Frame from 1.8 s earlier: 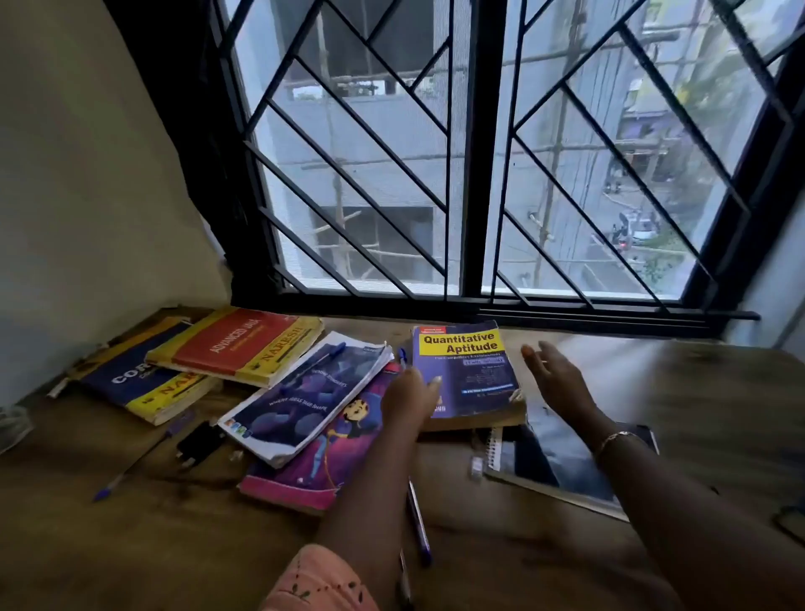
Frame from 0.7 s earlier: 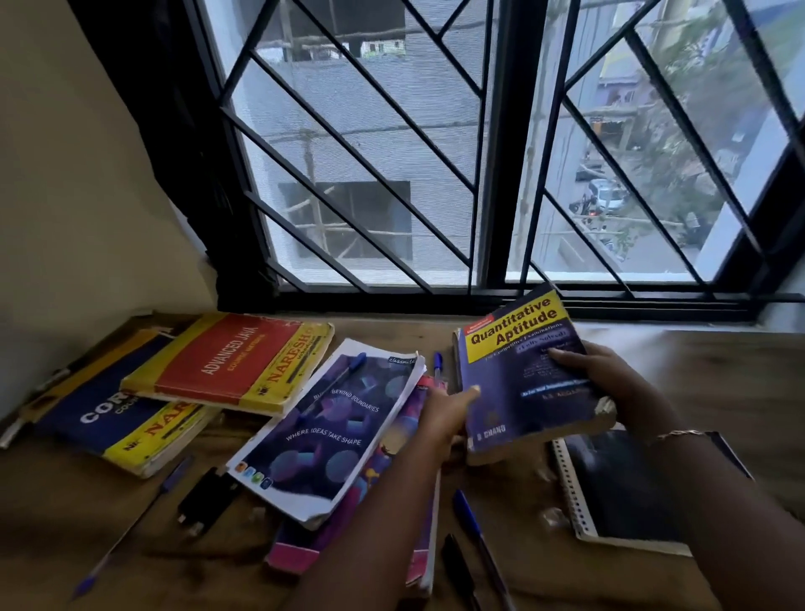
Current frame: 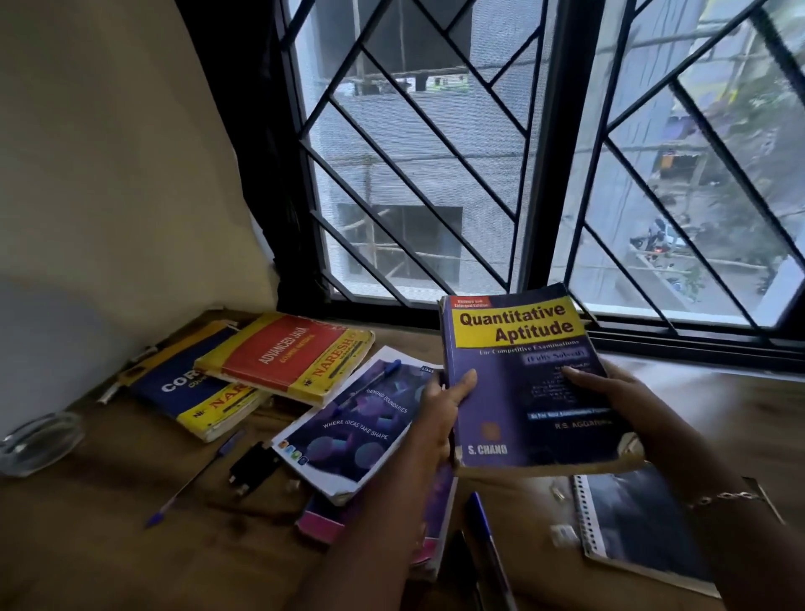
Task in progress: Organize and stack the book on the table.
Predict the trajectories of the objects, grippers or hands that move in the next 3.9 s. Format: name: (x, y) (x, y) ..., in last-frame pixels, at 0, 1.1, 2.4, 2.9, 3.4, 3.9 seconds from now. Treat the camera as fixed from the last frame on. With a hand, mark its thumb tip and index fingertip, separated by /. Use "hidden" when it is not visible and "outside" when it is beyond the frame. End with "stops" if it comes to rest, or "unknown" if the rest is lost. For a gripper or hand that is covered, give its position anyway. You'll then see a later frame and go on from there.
purple Quantitative Aptitude book: (535, 382) (258, 353) (262, 350) (269, 361) (249, 332) (270, 349)
red and yellow Advanced Java book: (287, 354) (287, 354) (287, 354) (328, 394) (314, 351) (332, 348)
left hand: (478, 377)/(470, 375) (211, 367)/(232, 355) (254, 358)/(244, 364) (257, 370)/(216, 384) (238, 357)/(242, 346) (209, 373)/(268, 366)
right hand: (563, 374)/(552, 362) (332, 308)/(315, 335) (344, 351)/(332, 362) (310, 357)/(325, 361) (302, 345)/(316, 330) (356, 304)/(314, 323)

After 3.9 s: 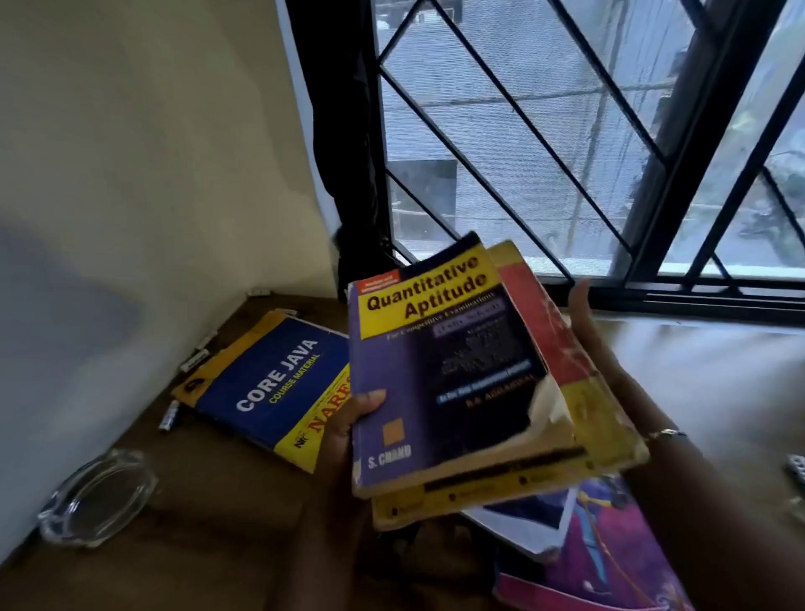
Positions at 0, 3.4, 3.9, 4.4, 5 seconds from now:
purple Quantitative Aptitude book: (447, 368) hidden hidden outside outside
blue and yellow Core Java book: (279, 382) hidden (755, 439) (693, 560) outside

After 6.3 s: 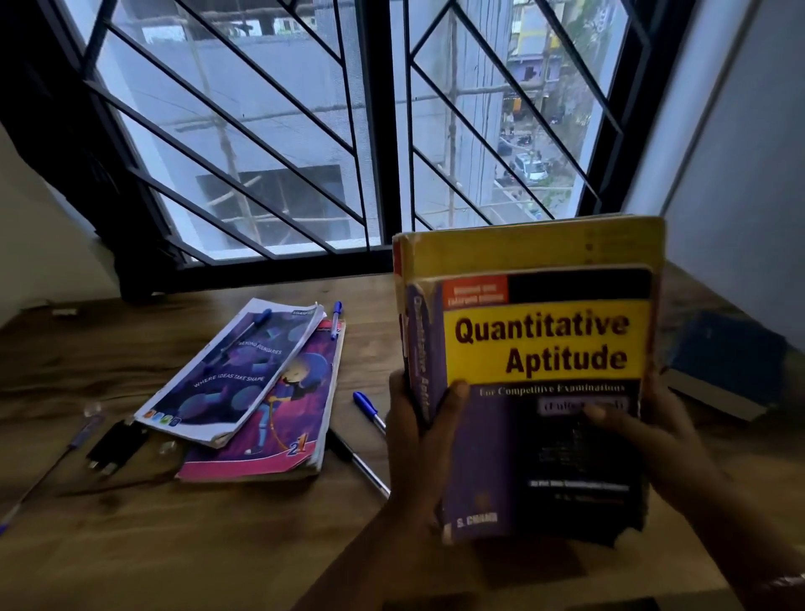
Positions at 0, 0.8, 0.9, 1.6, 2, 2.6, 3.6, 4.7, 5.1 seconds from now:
purple Quantitative Aptitude book: (535, 403) (540, 434) (537, 436) (530, 435) (535, 435) (532, 439) (381, 383) stops
red and yellow Advanced Java book: (528, 246) (540, 547) (530, 549) (593, 412) (592, 415) (522, 330) (517, 344) stops
blue and yellow Core Java book: hidden (451, 520) (453, 522) (445, 527) (446, 532) (451, 525) (395, 371) stops
black spiral notebook with red stripe: hidden hidden hidden (580, 355) (541, 318) (536, 272) (469, 284) (524, 439) (533, 436)
left hand: (474, 395)/(441, 365) (486, 408)/(454, 409) (489, 408)/(454, 408) (482, 418)/(454, 409) (480, 414)/(453, 411) (488, 410)/(455, 412) (394, 308)/(386, 283) (512, 358)/(508, 332) (441, 335)/(426, 323)
right hand: (595, 432)/(586, 376) (557, 417)/(563, 421) (550, 420)/(566, 427) (568, 339)/(570, 334) (555, 327)/(556, 326) (560, 226)/(575, 215) (554, 253)/(538, 222) (563, 466)/(560, 410) (543, 434)/(569, 402)

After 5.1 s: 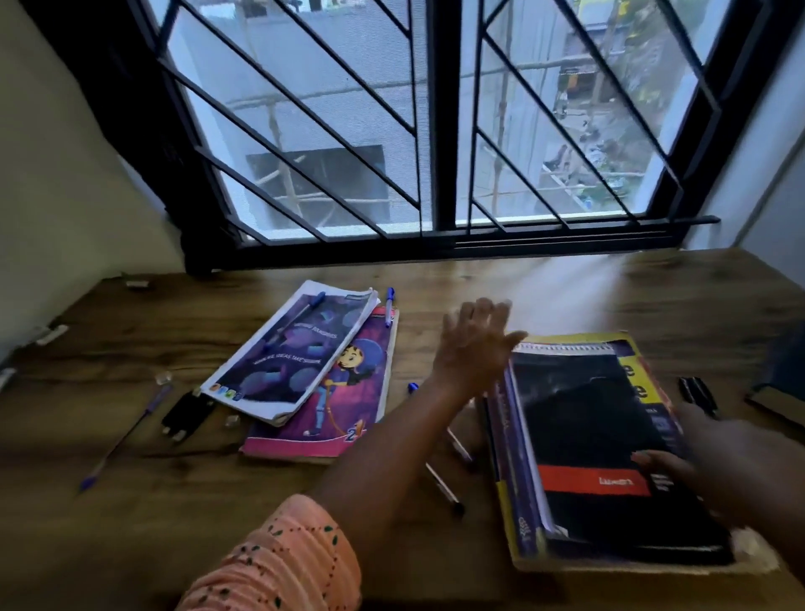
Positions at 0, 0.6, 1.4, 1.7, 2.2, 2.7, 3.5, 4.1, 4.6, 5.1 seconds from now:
black spiral notebook with red stripe: (604, 447) (626, 531) stops
purple and white Classmate notebook: (292, 350) (292, 350) (285, 337) (309, 365) (316, 368) (293, 268) (302, 276) (577, 356) (623, 402) (627, 400)
pink cartoon notebook: (337, 394) (337, 394) (337, 394) (337, 394) (317, 452) hidden hidden hidden hidden hidden
thick dark blue hardcover book: (782, 375) (782, 375) (782, 375) (782, 375) (782, 375) (782, 375) (782, 375) (782, 375) outside outside
blue ballpoint pen: (299, 316) (291, 321) (286, 319) (277, 323) stops
left hand: (507, 332)/(487, 317) (263, 341)/(254, 334) (262, 331)/(249, 336) (271, 340)/(261, 352) (297, 351)/(293, 359) (276, 298)/(272, 267) (292, 302)/(289, 281) (530, 344)/(536, 348) (588, 390)/(577, 384) (590, 391)/(574, 379)
right hand: (619, 447)/(649, 415) (356, 369)/(372, 363) (326, 329)/(325, 315) (352, 360)/(350, 352) (353, 354)/(366, 359) (327, 282)/(343, 259) (344, 314)/(343, 294) (612, 336)/(621, 341) outside outside

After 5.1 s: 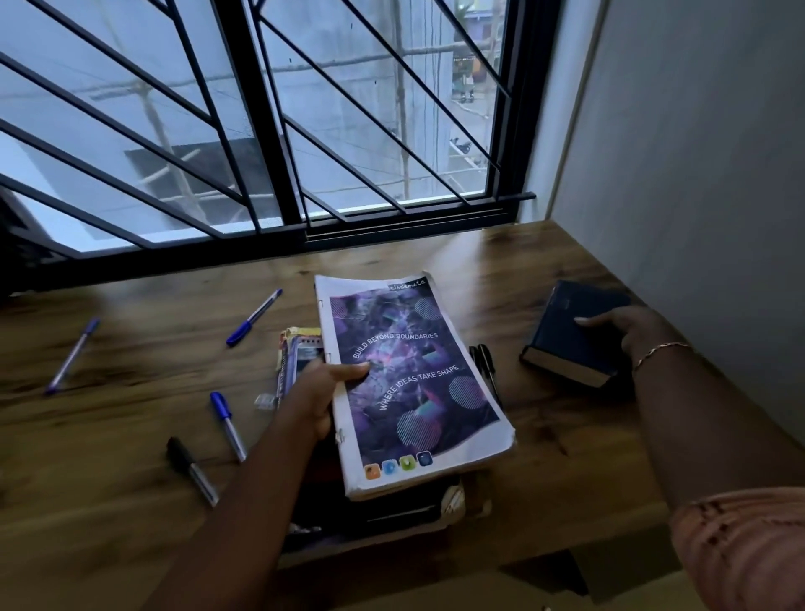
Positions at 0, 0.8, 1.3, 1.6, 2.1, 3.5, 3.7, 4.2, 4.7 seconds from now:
purple and white Classmate notebook: (405, 378) (405, 378) (403, 381) (416, 439) (405, 445) (645, 433) (637, 439) stops
thick dark blue hardcover book: (579, 331) (565, 327) (492, 269) (393, 338) (379, 350) (577, 353) stops
left hand: (369, 376)/(367, 365) (369, 375)/(367, 362) (331, 326)/(367, 345) (311, 318)/(361, 327) (355, 325)/(367, 334) (570, 340)/(528, 344) (563, 346)/(516, 341) (567, 391)/(526, 353) (507, 473)/(505, 466)
right hand: (569, 327)/(594, 330) (571, 304)/(588, 309) (499, 241)/(494, 250) (402, 303)/(403, 318) (399, 317)/(414, 321) (596, 334)/(595, 333) (598, 334)/(600, 343) (566, 356)/(582, 314) (529, 474)/(522, 453)

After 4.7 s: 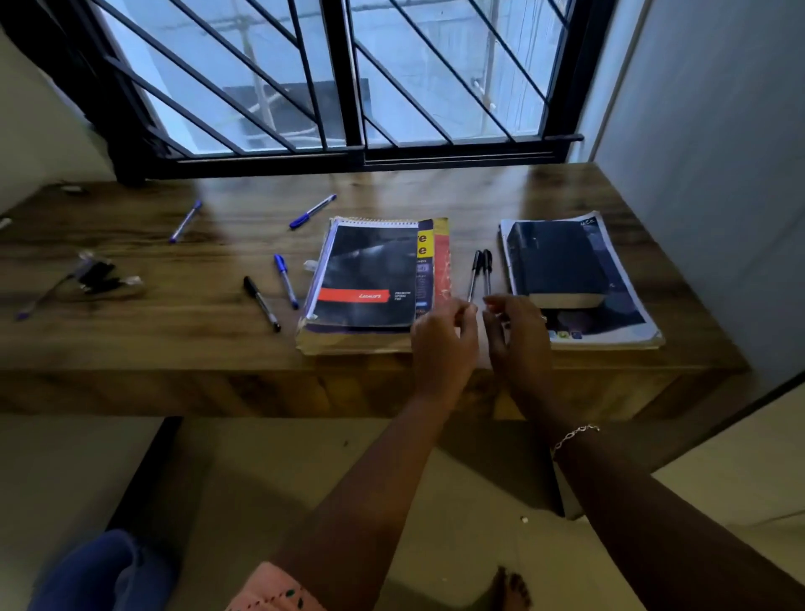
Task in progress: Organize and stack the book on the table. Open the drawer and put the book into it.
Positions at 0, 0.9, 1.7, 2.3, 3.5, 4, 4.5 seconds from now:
wooden desk drawer: (421, 393) (440, 397) (448, 432) (452, 467) (447, 492) stops
left hand: (459, 301)/(462, 302) (368, 409)/(398, 408) (352, 456)/(391, 436) (347, 545)/(387, 520) outside (441, 601)/(425, 554) (382, 417)/(343, 368)
right hand: (482, 316)/(482, 305) (476, 416)/(478, 408) (496, 471)/(497, 450) (506, 563)/(510, 535) outside outside/(472, 578) (458, 430)/(477, 378)

